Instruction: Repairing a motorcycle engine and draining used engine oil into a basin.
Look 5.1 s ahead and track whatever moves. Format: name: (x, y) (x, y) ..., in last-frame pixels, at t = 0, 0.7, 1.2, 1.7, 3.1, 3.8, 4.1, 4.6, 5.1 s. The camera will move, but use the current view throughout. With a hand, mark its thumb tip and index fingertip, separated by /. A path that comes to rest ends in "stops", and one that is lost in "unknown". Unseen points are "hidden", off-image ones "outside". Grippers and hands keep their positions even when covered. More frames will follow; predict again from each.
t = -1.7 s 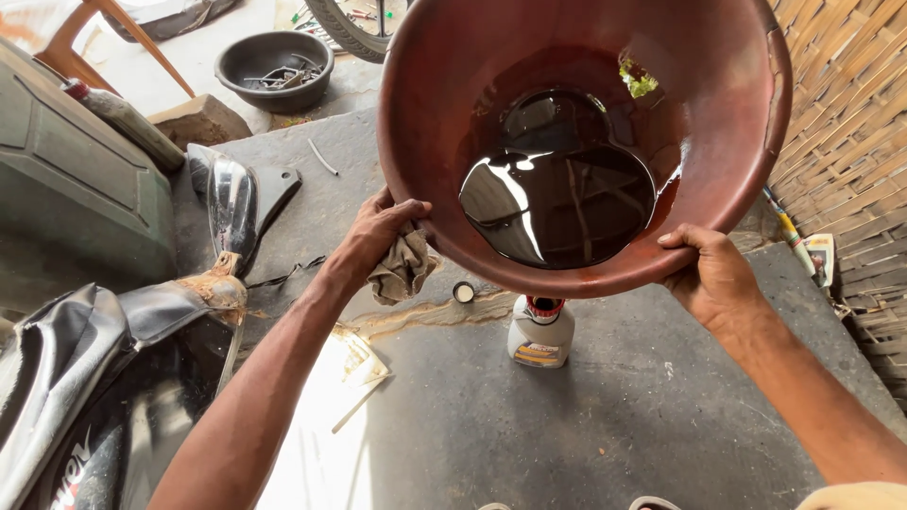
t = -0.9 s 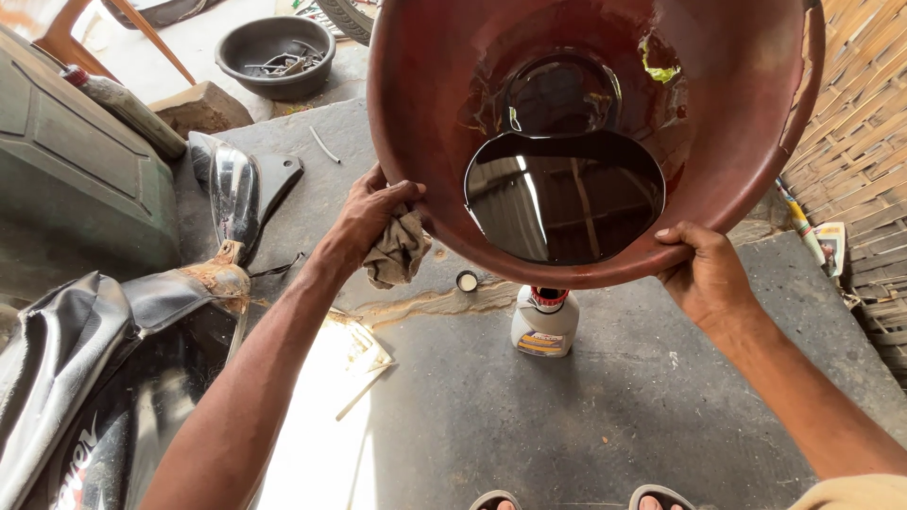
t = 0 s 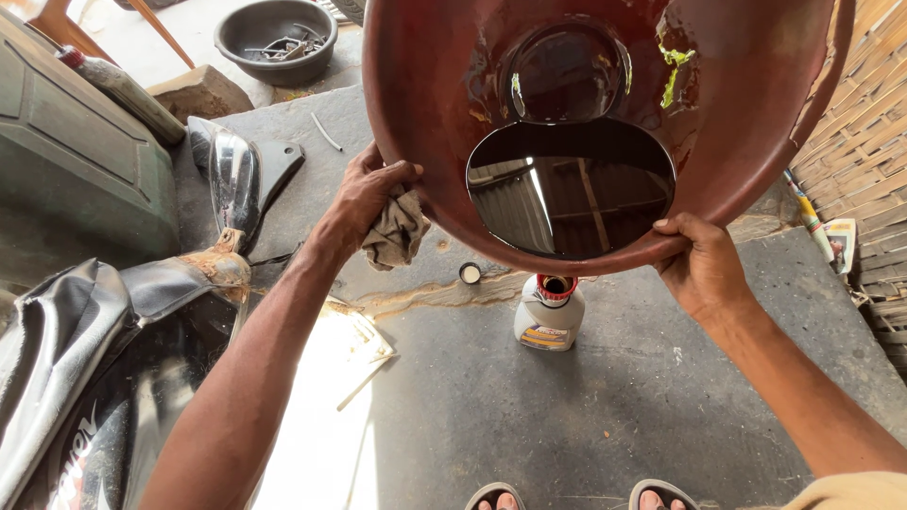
crumpled beige rag: (395, 231) (391, 228) (387, 229) (382, 227) stops
left hand: (416, 171)/(414, 150) (412, 167)/(411, 143) (407, 166)/(405, 141) (403, 164)/(398, 138) (399, 162)/(394, 132) stops
right hand: (665, 223)/(671, 222) (663, 220)/(658, 214) (660, 218)/(654, 213) (660, 219)/(653, 213) (660, 214)/(654, 207) (662, 206)/(651, 199) (661, 205)/(649, 204) (663, 207)/(655, 206) (662, 204)/(649, 198)

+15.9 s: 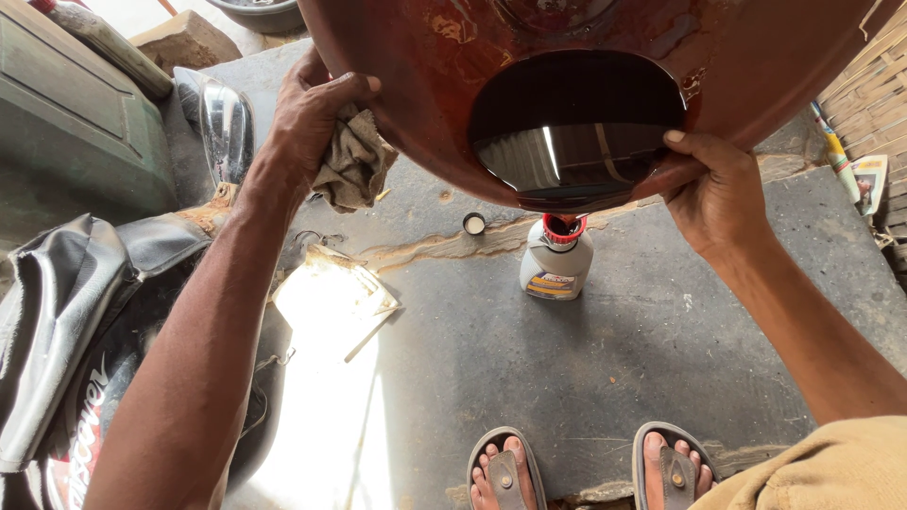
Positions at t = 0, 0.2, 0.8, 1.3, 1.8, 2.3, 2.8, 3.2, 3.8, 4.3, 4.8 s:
right hand: (681, 136)/(672, 118) (680, 135)/(670, 117) (678, 135)/(671, 116) (676, 136)/(669, 117) (679, 138)/(673, 111) (677, 137)/(669, 110) (677, 138)/(667, 116) (674, 140)/(677, 98) stops

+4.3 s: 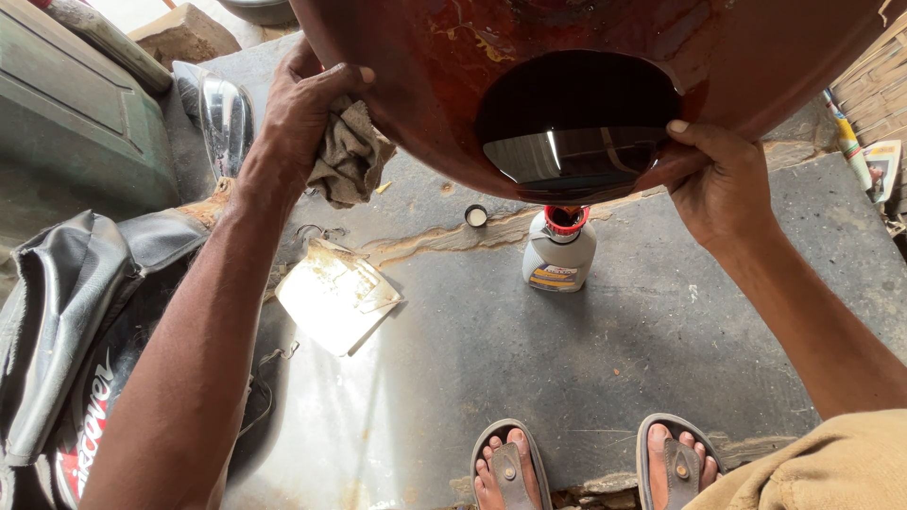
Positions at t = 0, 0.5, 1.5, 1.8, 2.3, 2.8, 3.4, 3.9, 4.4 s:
left hand: (365, 80)/(355, 27) (365, 79)/(355, 27) (359, 79)/(354, 32) (357, 77)/(350, 28) (354, 75)/(349, 28) (349, 73)/(346, 26) stops

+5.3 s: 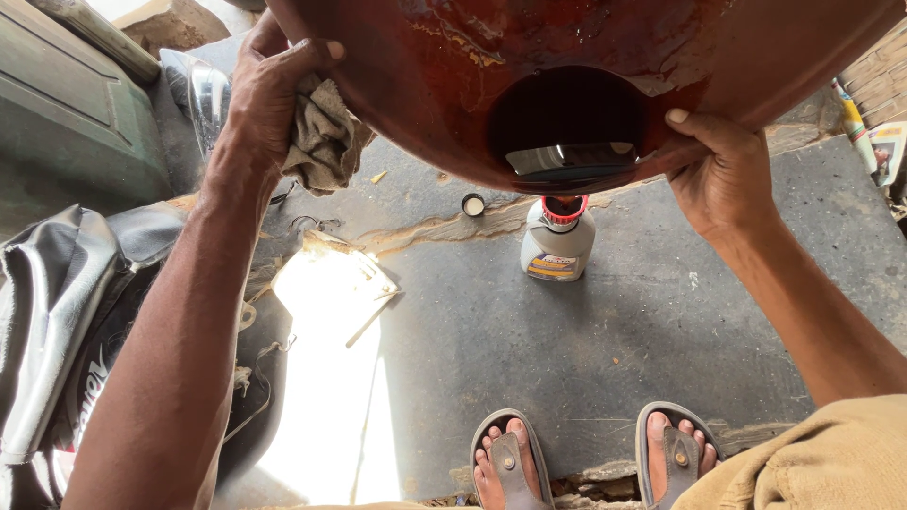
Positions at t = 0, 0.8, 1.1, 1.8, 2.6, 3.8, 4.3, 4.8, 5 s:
left hand: (336, 54)/(328, 3) (339, 55)/(340, 28) (340, 54)/(340, 25) (339, 58)/(341, 30) (336, 62)/(340, 32) (332, 64)/(336, 30) (328, 64)/(335, 31) (330, 74)/(336, 41) (333, 80)/(334, 48)
right hand: (676, 121)/(672, 76) (675, 122)/(670, 75) (677, 122)/(681, 65) (676, 122)/(675, 76) (672, 126)/(675, 82) (676, 125)/(674, 83) (676, 126)/(676, 83) (675, 126)/(683, 92) (673, 127)/(684, 96)

